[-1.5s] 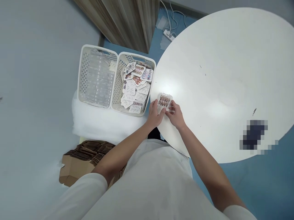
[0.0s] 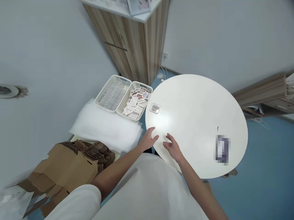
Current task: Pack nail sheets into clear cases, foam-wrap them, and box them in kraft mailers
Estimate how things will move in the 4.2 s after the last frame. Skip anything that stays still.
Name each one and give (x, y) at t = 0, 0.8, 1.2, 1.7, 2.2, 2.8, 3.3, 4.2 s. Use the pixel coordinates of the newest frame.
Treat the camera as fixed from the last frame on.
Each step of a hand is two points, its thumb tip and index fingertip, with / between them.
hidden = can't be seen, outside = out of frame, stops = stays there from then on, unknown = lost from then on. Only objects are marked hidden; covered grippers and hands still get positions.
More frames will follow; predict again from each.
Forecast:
white foam wrap sheet: (107, 126) (107, 126) (107, 126) (107, 126) (107, 126) (103, 127) (103, 126) (95, 132)
left hand: (158, 136)/(155, 128) (149, 173)/(145, 158) (125, 175)/(124, 160) (115, 163)/(114, 152) (118, 135)/(116, 132) (116, 130)/(118, 131) (111, 131)/(114, 133) unknown
right hand: (165, 144)/(168, 134) (162, 167)/(160, 156) (134, 173)/(135, 160) (121, 161)/(123, 152) (121, 135)/(121, 127) (121, 138)/(115, 131) (115, 129)/(117, 124) (116, 134)/(103, 129)

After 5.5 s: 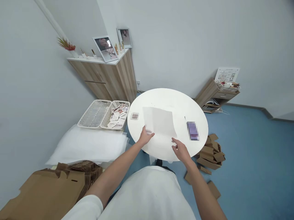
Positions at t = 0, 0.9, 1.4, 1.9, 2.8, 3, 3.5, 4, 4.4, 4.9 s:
clear plastic case with nail sheet: (135, 116) (135, 116) (135, 116) (135, 116) (135, 116) (135, 116) (135, 116) (135, 116) (154, 122) (170, 132)
white foam wrap sheet: (159, 130) (166, 133) (166, 133) (163, 134) stops
left hand: (153, 135)/(147, 127) (158, 132)/(154, 126) (157, 131)/(154, 126) (158, 148)/(159, 142) (155, 145)/(156, 139) (146, 138)/(145, 132) (134, 124)/(131, 118) (135, 125)/(133, 119) (150, 131)/(150, 125) (163, 141)/(164, 136)
right hand: (174, 147)/(172, 139) (178, 145)/(176, 139) (173, 151)/(171, 143) (172, 151)/(171, 144) (171, 145)/(171, 139) (164, 141)/(164, 134) (139, 125)/(141, 122) (136, 119)/(138, 117) (156, 129)/(157, 125) (173, 144)/(170, 137)

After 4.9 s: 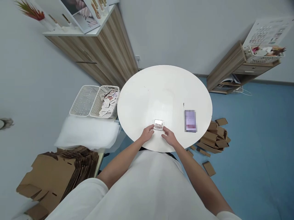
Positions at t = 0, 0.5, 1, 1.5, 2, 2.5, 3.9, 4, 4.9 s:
clear plastic case with nail sheet: (158, 125) (156, 125) (151, 132) (151, 132) (151, 132) (151, 132) hidden hidden hidden
white foam wrap sheet: (159, 120) (159, 120) (159, 120) (158, 125) (157, 126) (159, 125) (154, 128) stops
left hand: (152, 131)/(155, 125) (151, 134)/(153, 127) (148, 144)/(150, 136) (143, 141)/(148, 138) (144, 132)/(145, 129) (147, 129)/(147, 124) (147, 138)/(151, 135) (147, 136)/(151, 135) (145, 128)/(144, 125)
right hand: (163, 135)/(162, 127) (160, 139)/(161, 131) (161, 138)/(160, 139) (158, 143)/(158, 144) (165, 139)/(164, 141) (165, 137)/(164, 136) (152, 140)/(154, 139) (153, 137)/(155, 137) (165, 132)/(163, 129)

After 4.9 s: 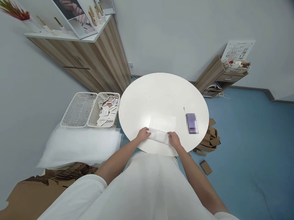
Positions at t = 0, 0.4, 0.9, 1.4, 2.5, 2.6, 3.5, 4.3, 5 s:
white foam wrap sheet: (159, 134) (160, 134) (160, 137) (160, 133) (160, 132) (159, 132) (160, 134) (153, 135) (155, 134)
left hand: (150, 134)/(149, 131) (155, 138)/(156, 130) (156, 146)/(159, 138) (156, 137)/(156, 136) (158, 141)/(162, 134) (157, 141)/(162, 134) (158, 149)/(164, 141) (148, 138)/(143, 134) (152, 141)/(151, 141)
right hand: (170, 136)/(167, 133) (165, 140)/(164, 137) (164, 147)/(162, 141) (165, 136)/(164, 135) (166, 135)/(171, 128) (167, 135)/(169, 129) (166, 142)/(164, 138) (157, 145)/(157, 137) (155, 146)/(154, 137)

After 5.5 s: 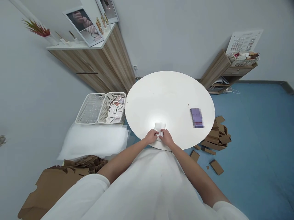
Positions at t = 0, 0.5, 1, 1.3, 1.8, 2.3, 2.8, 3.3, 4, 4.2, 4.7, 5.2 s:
white foam wrap sheet: (160, 130) (160, 130) (159, 136) (159, 133) (160, 130) (160, 130) (160, 129) (159, 129) (140, 116) (135, 112) (133, 109) (133, 109)
left hand: (156, 136)/(159, 135) (158, 139)/(161, 133) (158, 147)/(159, 135) (157, 137)/(157, 135) (156, 132)/(155, 129) (155, 133)/(154, 131) (155, 134)/(154, 130) (155, 134)/(154, 131) (138, 122)/(136, 119) (134, 118)/(131, 114) (135, 118)/(129, 112) (136, 128)/(131, 123)
right hand: (160, 136)/(160, 131) (159, 143)/(159, 132) (161, 144)/(159, 137) (162, 135)/(161, 136) (163, 134)/(164, 128) (163, 137)/(163, 132) (165, 135)/(163, 132) (164, 134)/(162, 131) (142, 120)/(144, 117) (136, 115)/(138, 112) (133, 115)/(136, 110) (139, 126)/(142, 121)

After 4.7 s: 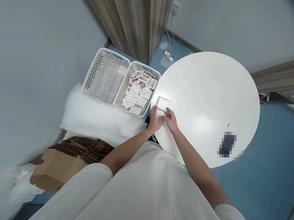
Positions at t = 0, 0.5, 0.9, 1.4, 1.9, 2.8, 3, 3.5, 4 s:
flat kraft mailer box: (59, 168) (59, 168) (59, 168) (59, 168) (59, 168) (72, 174) (74, 175) (65, 182) (95, 176)
left hand: (162, 117)/(158, 106) (159, 131)/(155, 121) (159, 152)/(158, 146) (140, 171)/(139, 163) (94, 193)/(89, 185) (88, 193)/(94, 188) (80, 201)/(87, 194) (84, 215)/(89, 206) (85, 210)/(65, 208)
right hand: (164, 116)/(167, 108) (167, 136)/(169, 125) (173, 154)/(170, 146) (156, 162)/(154, 154) (109, 175)/(107, 165) (89, 196)/(82, 185) (97, 201)/(97, 193) (80, 204)/(85, 180) (105, 194)/(106, 175)

